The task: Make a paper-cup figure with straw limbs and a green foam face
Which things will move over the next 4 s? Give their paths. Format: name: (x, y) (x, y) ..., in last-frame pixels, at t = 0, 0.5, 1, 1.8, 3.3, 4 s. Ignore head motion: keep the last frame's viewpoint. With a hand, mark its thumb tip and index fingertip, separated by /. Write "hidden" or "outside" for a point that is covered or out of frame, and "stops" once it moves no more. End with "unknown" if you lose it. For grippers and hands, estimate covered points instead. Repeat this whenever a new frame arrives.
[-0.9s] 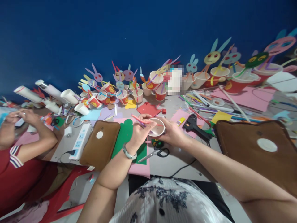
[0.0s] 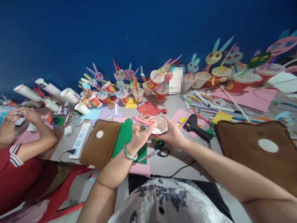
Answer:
red paper cup: (158, 126) (158, 126) (157, 126) (154, 126) (152, 122) (159, 131)
purple and pink straw bundle: (142, 122) (148, 127) (151, 127) (142, 115) (148, 113) (168, 126)
left hand: (156, 123)/(157, 123) (158, 127)/(159, 127) (159, 126)/(159, 127) (155, 120)/(155, 120) (161, 129)/(152, 118) (168, 142)/(160, 120)
right hand: (150, 135)/(154, 119) (150, 136)/(154, 121) (151, 135)/(154, 120) (152, 134)/(153, 120) (164, 116)/(167, 118) (161, 127)/(160, 127)

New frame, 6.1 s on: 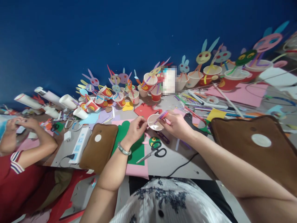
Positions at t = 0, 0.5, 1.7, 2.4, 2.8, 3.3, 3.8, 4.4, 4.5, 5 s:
red paper cup: (156, 123) (158, 122) (159, 124) (159, 125) (157, 128) stops
purple and pink straw bundle: (161, 116) (163, 115) (162, 116) (160, 118) (158, 123) (159, 124) (160, 127) stops
left hand: (149, 122)/(147, 125) (146, 120)/(143, 122) (152, 124)/(149, 126) (151, 129)/(148, 124) (162, 138)/(160, 122) (160, 136)/(157, 122) stops
right hand: (159, 119)/(165, 124) (160, 117)/(167, 122) (160, 118)/(165, 122) (158, 123)/(159, 126) (156, 125)/(155, 128) (157, 126)/(155, 129) (158, 126)/(155, 129) (157, 126)/(155, 128) (157, 127)/(155, 129) (156, 127)/(156, 131)

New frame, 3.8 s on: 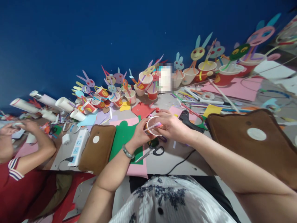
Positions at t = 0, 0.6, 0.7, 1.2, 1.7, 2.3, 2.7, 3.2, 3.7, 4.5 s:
red paper cup: (155, 126) (155, 127) (155, 127) (156, 127) (156, 126) (154, 116) (160, 116) (158, 119) (158, 119) (150, 122)
purple and pink straw bundle: (156, 125) (157, 125) (157, 125) (157, 125) (157, 125) (171, 111) (173, 106) hidden hidden (161, 131)
left hand: (157, 134)/(152, 121) (157, 134)/(152, 121) (157, 134)/(153, 122) (157, 134)/(153, 122) (157, 133)/(153, 122) (150, 124)/(146, 117) (145, 125)/(148, 118) (147, 126)/(146, 124) (146, 125)/(145, 125) (144, 117)/(145, 122)
right hand: (154, 125)/(152, 128) (153, 125)/(151, 127) (153, 125)/(152, 128) (152, 126)/(153, 129) (152, 127)/(152, 130) (157, 115)/(163, 116) (157, 114)/(157, 113) (155, 115)/(153, 114) (156, 113)/(152, 115) (152, 125)/(153, 126)

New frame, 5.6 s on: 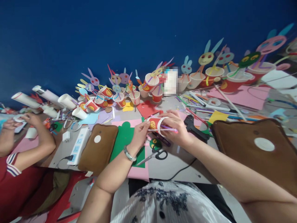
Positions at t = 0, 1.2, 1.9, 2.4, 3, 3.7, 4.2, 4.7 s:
red paper cup: (157, 125) (158, 124) (158, 124) (159, 125) (160, 123) (166, 122) (162, 123) (150, 113)
purple and pink straw bundle: (168, 129) (171, 126) (174, 125) (175, 125) (176, 120) (182, 115) (179, 117) (153, 101)
left hand: (150, 121)/(153, 127) (151, 122)/(155, 127) (152, 122)/(155, 125) (152, 123)/(155, 127) (153, 123)/(156, 126) (153, 126)/(151, 123) (150, 122)/(148, 123) (146, 119)/(146, 121)
right hand: (157, 127)/(159, 127) (157, 125)/(159, 124) (157, 124)/(157, 124) (156, 125)/(157, 125) (155, 125)/(159, 124) (162, 126)/(161, 120) (159, 126)/(157, 122) (167, 120)/(169, 101)

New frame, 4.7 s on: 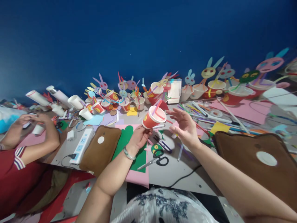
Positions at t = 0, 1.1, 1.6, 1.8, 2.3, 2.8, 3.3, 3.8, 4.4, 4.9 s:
red paper cup: (154, 118) (163, 122) (152, 131) (150, 128) (152, 130) (151, 130) (153, 132) stops
purple and pink straw bundle: (157, 108) (160, 112) (149, 129) (147, 127) (149, 128) (148, 128) (149, 125) (148, 129) stops
left hand: (149, 124)/(149, 126) (144, 120)/(145, 119) (158, 145)/(155, 121) (157, 137)/(151, 119) (161, 140)/(152, 121) (161, 136)/(151, 124) (158, 134)/(154, 124) (154, 129)/(149, 132) (157, 130)/(151, 134) (157, 131)/(154, 133)
right hand: (170, 127)/(173, 109) (163, 130)/(162, 117) (156, 142)/(154, 125) (156, 135)/(157, 124) (162, 125)/(162, 127) (164, 123)/(166, 127) (165, 122)/(165, 125) (162, 124)/(164, 128) (160, 124)/(160, 128) (161, 124)/(161, 128)

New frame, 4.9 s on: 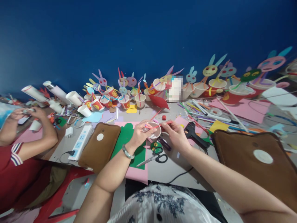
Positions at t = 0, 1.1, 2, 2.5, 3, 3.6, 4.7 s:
red paper cup: (154, 131) (153, 132) (154, 135) (154, 137) (157, 140) (155, 142) (154, 143)
purple and pink straw bundle: (149, 128) (150, 126) (149, 124) (151, 125) (154, 130) (154, 134) (155, 135)
left hand: (158, 128)/(153, 131) (154, 125)/(153, 126) (153, 126)/(153, 123) (154, 126)/(152, 127) (157, 127)/(156, 133) (156, 129)/(156, 125) (154, 127)/(154, 125)
right hand: (162, 122)/(161, 125) (160, 123)/(164, 124) (160, 126)/(160, 126) (159, 128)/(159, 131) (157, 129)/(159, 129) (157, 133)/(159, 136) (157, 132)/(157, 136)

